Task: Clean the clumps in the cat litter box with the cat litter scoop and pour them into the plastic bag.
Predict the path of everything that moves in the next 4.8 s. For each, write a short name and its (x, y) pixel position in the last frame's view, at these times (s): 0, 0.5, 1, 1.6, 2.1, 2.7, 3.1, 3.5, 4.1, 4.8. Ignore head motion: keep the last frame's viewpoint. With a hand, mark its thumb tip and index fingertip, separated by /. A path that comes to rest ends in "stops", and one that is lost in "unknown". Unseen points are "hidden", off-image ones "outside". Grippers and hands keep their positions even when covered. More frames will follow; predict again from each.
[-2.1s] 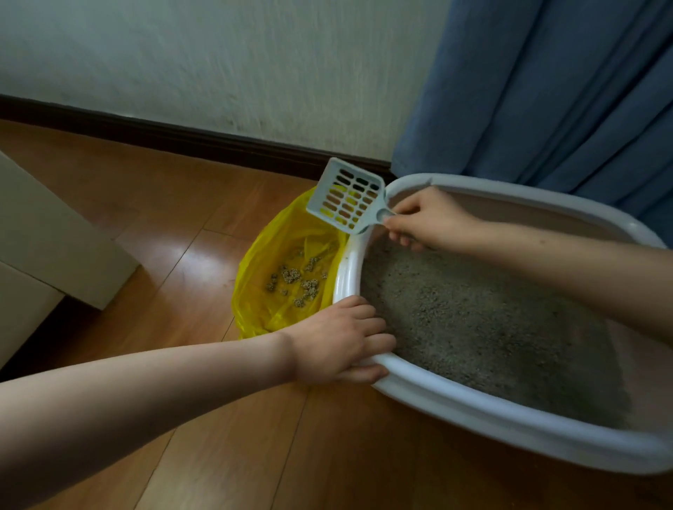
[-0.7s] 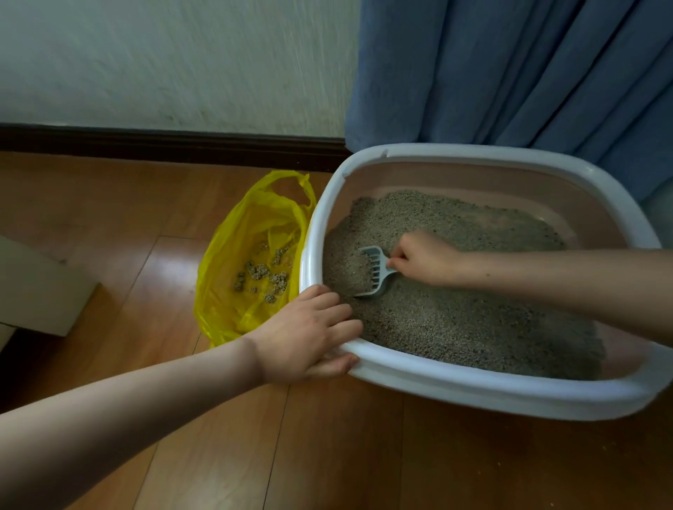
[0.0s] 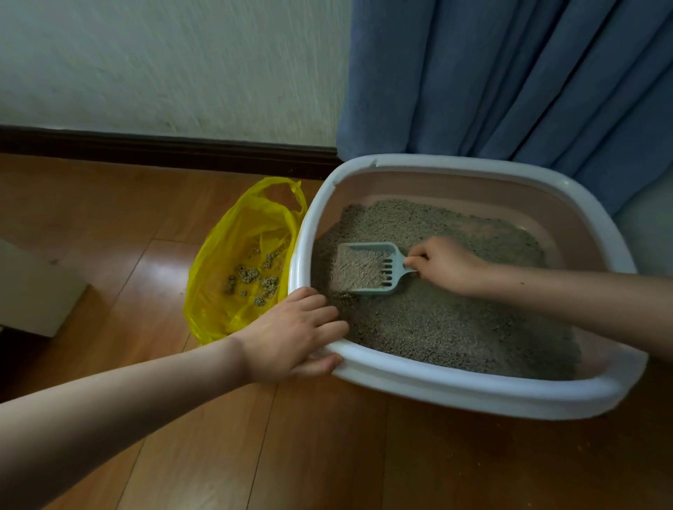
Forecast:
light blue slotted litter scoop: (373, 267) (397, 266) (386, 281) (384, 266) (297, 222) (239, 235) (256, 227) (385, 171) (445, 258) (569, 261)
right hand: (402, 260)/(410, 277) (431, 261)/(434, 278) (421, 275)/(432, 294) (419, 259)/(424, 276) (334, 210)/(352, 229) (298, 225)/(276, 216) (298, 227)/(308, 236) (420, 174)/(434, 200) (474, 255)/(492, 263) (583, 236)/(597, 230)

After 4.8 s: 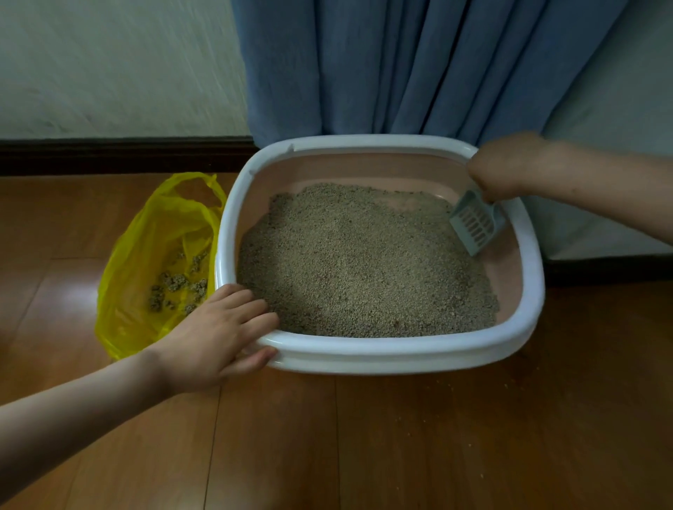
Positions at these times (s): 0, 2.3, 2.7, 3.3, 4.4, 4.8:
light blue slotted litter scoop: (476, 221) hidden hidden (408, 306) (366, 298) (296, 285)

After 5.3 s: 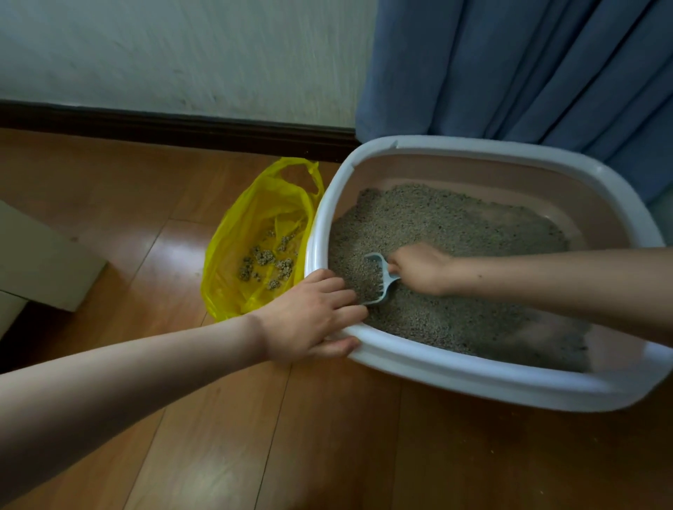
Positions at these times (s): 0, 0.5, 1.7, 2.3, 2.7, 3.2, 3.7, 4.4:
light blue slotted litter scoop: (375, 277) (374, 257) (439, 179) (404, 233) (477, 233) (369, 250) (532, 225) (558, 277)
right hand: (391, 266)/(400, 280) (407, 249)/(418, 266) (488, 192)/(461, 182) (457, 229)/(413, 218) (568, 208)/(503, 213) (403, 244)/(377, 237) (617, 224)/(561, 217) (586, 282)/(577, 279)

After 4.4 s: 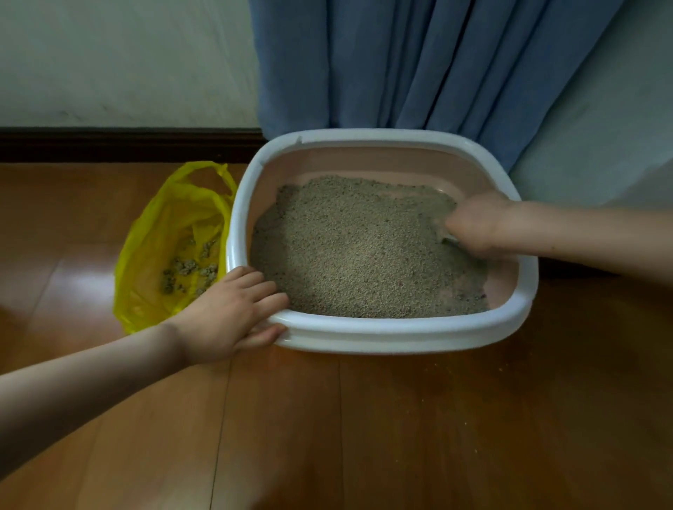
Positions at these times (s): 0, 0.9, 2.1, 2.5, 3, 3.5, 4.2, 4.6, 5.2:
light blue slotted litter scoop: (449, 240) (364, 296) (319, 249) (326, 247) (304, 217) (166, 211) (165, 233) (174, 188) (288, 220)
right hand: (468, 239)/(464, 239) (381, 294)/(381, 306) (349, 244)/(357, 255) (358, 249)/(367, 262) (340, 216)/(343, 228) (198, 193)/(221, 204) (236, 216)/(212, 207) (226, 197)/(222, 206) (312, 215)/(309, 201)

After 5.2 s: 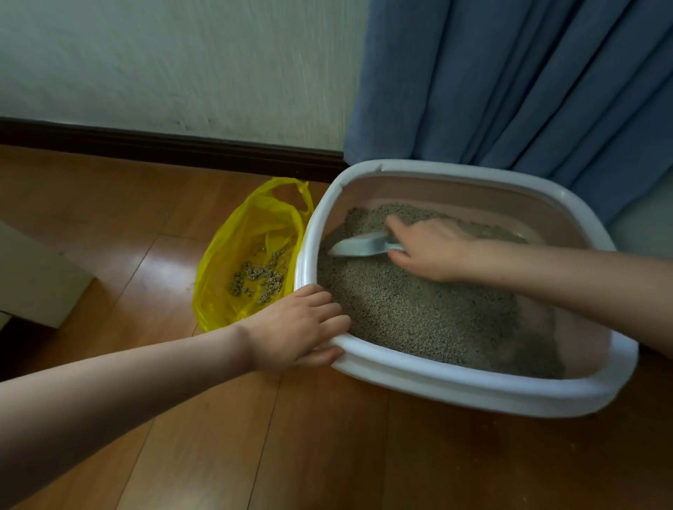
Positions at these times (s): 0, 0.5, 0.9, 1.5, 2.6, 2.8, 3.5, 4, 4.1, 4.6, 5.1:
light blue slotted litter scoop: (363, 245) (401, 280) (520, 303) (437, 254) (449, 239) (397, 234) (489, 220) (523, 232) (511, 242) (505, 264) (497, 291)
right hand: (388, 244)/(385, 229) (424, 280)/(395, 265) (551, 290)/(511, 282) (455, 260)/(431, 247) (477, 233)/(447, 224) (416, 235)/(393, 223) (518, 209)/(486, 205) (555, 230)/(548, 235) (548, 242)/(541, 246) (550, 292)/(552, 299) unknown

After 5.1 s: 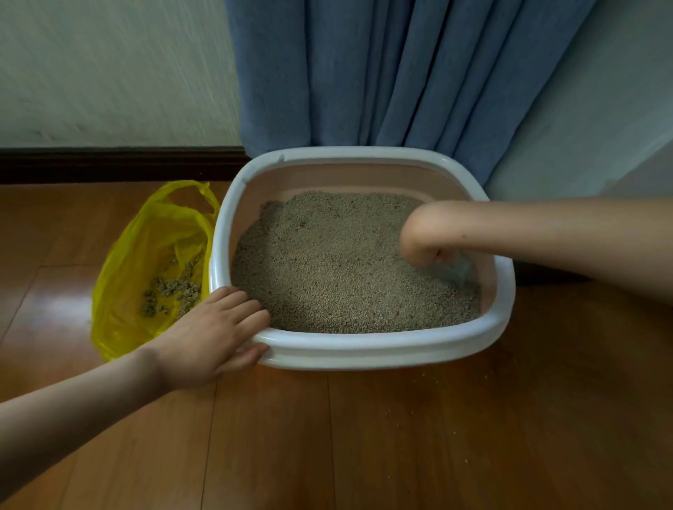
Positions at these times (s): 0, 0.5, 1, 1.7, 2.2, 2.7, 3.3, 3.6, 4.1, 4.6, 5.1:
light blue slotted litter scoop: (401, 258) (395, 288) (369, 277) (301, 263) (303, 277) (351, 275) (414, 288) (439, 305) (399, 268) (409, 292) (386, 304)

